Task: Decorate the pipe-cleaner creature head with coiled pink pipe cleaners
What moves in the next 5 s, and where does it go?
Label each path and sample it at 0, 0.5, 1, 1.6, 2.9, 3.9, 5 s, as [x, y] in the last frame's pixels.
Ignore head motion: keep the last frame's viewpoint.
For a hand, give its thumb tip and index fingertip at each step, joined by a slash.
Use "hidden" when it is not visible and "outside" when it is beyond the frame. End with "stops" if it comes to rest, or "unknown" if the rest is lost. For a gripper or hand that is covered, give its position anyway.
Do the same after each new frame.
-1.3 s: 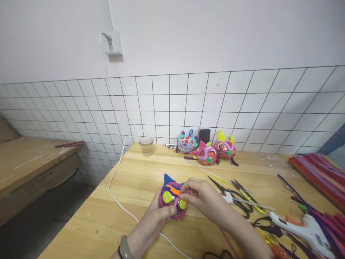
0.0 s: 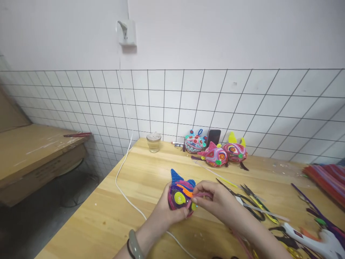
pipe-cleaner creature head with blue ears: [182, 194] [184, 196] [183, 197] [185, 198] [182, 198] [178, 190] [170, 183]
long pink pipe cleaner: [208, 196] [229, 230] [229, 233] [231, 236] [219, 229] [210, 240] [176, 222]
stained white hot glue gun: [238, 201] [238, 201] [238, 201] [238, 201] [238, 201] [238, 201] [230, 205]
left hand: [190, 209]/[183, 185] [193, 216]/[186, 185] [192, 208]/[184, 186] [173, 185]/[187, 186] [185, 199]/[180, 182] [180, 192]/[169, 172] [164, 186]/[158, 163]
right hand: [193, 200]/[192, 200] [196, 201]/[195, 201] [193, 199]/[193, 202] [193, 199]/[192, 200] [192, 195]/[187, 199] [187, 205]/[183, 217] [229, 214]/[241, 227]

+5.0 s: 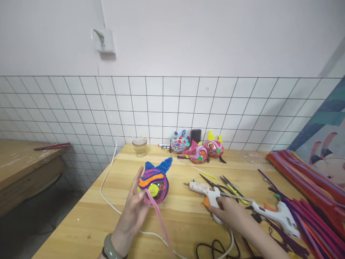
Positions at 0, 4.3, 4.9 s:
pipe-cleaner creature head with blue ears: [154, 183] [160, 187] [160, 188]
long pink pipe cleaner: [161, 219] [174, 218] [178, 216]
stained white hot glue gun: [211, 196] [222, 198] [213, 196]
left hand: [147, 187]/[142, 167] [158, 192]/[148, 170] [160, 193]/[146, 169]
right hand: [210, 204]/[220, 213] [213, 207]/[215, 227] [214, 199]/[222, 211]

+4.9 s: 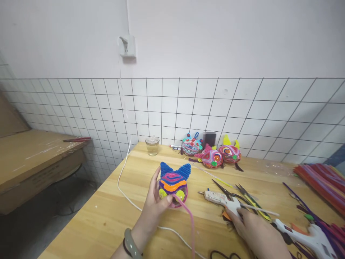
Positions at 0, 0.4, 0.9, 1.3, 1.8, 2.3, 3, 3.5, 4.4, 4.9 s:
pipe-cleaner creature head with blue ears: [174, 187] [175, 188] [178, 189] [178, 190] [179, 191] [179, 192] [181, 195] [180, 198] stops
long pink pipe cleaner: [192, 218] [196, 219] [193, 193] [191, 193] [192, 193] [228, 243] [209, 225] stops
left hand: [174, 192]/[160, 168] [176, 195]/[161, 168] [180, 196]/[165, 169] [178, 195]/[165, 171] [179, 197]/[165, 172] [179, 197]/[165, 172] [176, 200]/[170, 173] [178, 195]/[172, 174] [180, 201]/[177, 178] [180, 205]/[178, 181]
right hand: [230, 208]/[238, 223] [188, 213]/[185, 207] [194, 193]/[192, 198] [193, 193]/[193, 200] [191, 193]/[191, 200] [190, 192]/[193, 199] [188, 195]/[192, 203] [187, 198]/[191, 207] stops

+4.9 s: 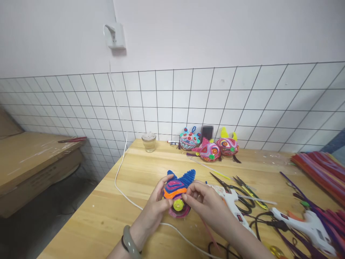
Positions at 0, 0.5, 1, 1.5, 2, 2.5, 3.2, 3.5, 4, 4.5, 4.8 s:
pipe-cleaner creature head with blue ears: [177, 195] [179, 193] [180, 190] [188, 185] [194, 174] [190, 177] [181, 193] [178, 196] [177, 196] [173, 193] [171, 188]
long pink pipe cleaner: [204, 222] [205, 216] [202, 211] [206, 204] [208, 194] [206, 196] [193, 199] [189, 198] [186, 205] [184, 198] [192, 196]
left hand: [176, 201]/[174, 177] [168, 188]/[173, 174] [160, 178]/[170, 170] [169, 184]/[169, 171] [156, 174]/[157, 176] [165, 182]/[159, 188] [174, 194]/[171, 173] [178, 201]/[176, 176] [177, 201]/[176, 177] [176, 199]/[172, 178] [175, 196]/[169, 177]
right hand: [183, 195]/[186, 201] [185, 192]/[189, 198] [186, 184]/[186, 178] [195, 176]/[185, 182] [203, 169]/[191, 173] [198, 172]/[189, 178] [185, 192]/[179, 183] [182, 198]/[176, 186] [182, 194]/[175, 184] [185, 193]/[180, 181] [191, 202]/[187, 202]

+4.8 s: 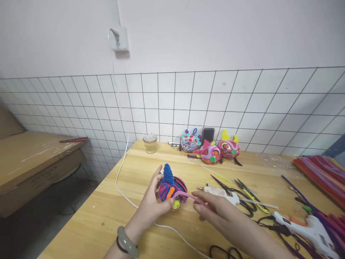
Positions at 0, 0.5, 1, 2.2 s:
long pink pipe cleaner: [193, 198] [201, 208] [185, 174] [195, 211]
left hand: [177, 198]/[170, 178] [179, 205]/[172, 182] [167, 188]/[160, 168] [177, 200]/[169, 175]
right hand: [193, 204]/[188, 204] [210, 223]/[207, 233] [248, 215]/[261, 234] [219, 238]/[207, 214]

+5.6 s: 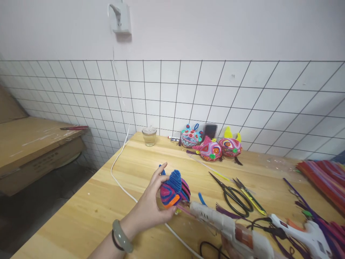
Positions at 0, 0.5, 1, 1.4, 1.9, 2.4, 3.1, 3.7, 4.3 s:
pipe-cleaner creature head with blue ears: [175, 191] [175, 191] [174, 192] [174, 191] [175, 193] [175, 193] [176, 195] [178, 199] [179, 202]
long pink pipe cleaner: [186, 211] [190, 214] [204, 219] [204, 217] [193, 211] [195, 198] [197, 200] stops
stained white hot glue gun: hidden hidden [246, 203] [236, 199] [234, 202] stops
left hand: [173, 208]/[174, 181] [173, 208]/[174, 182] [173, 204]/[171, 177] [174, 203]/[171, 176] [175, 206]/[172, 178] [176, 207]/[174, 180] [178, 210]/[177, 183] [181, 205]/[180, 181] [181, 199]/[181, 187]

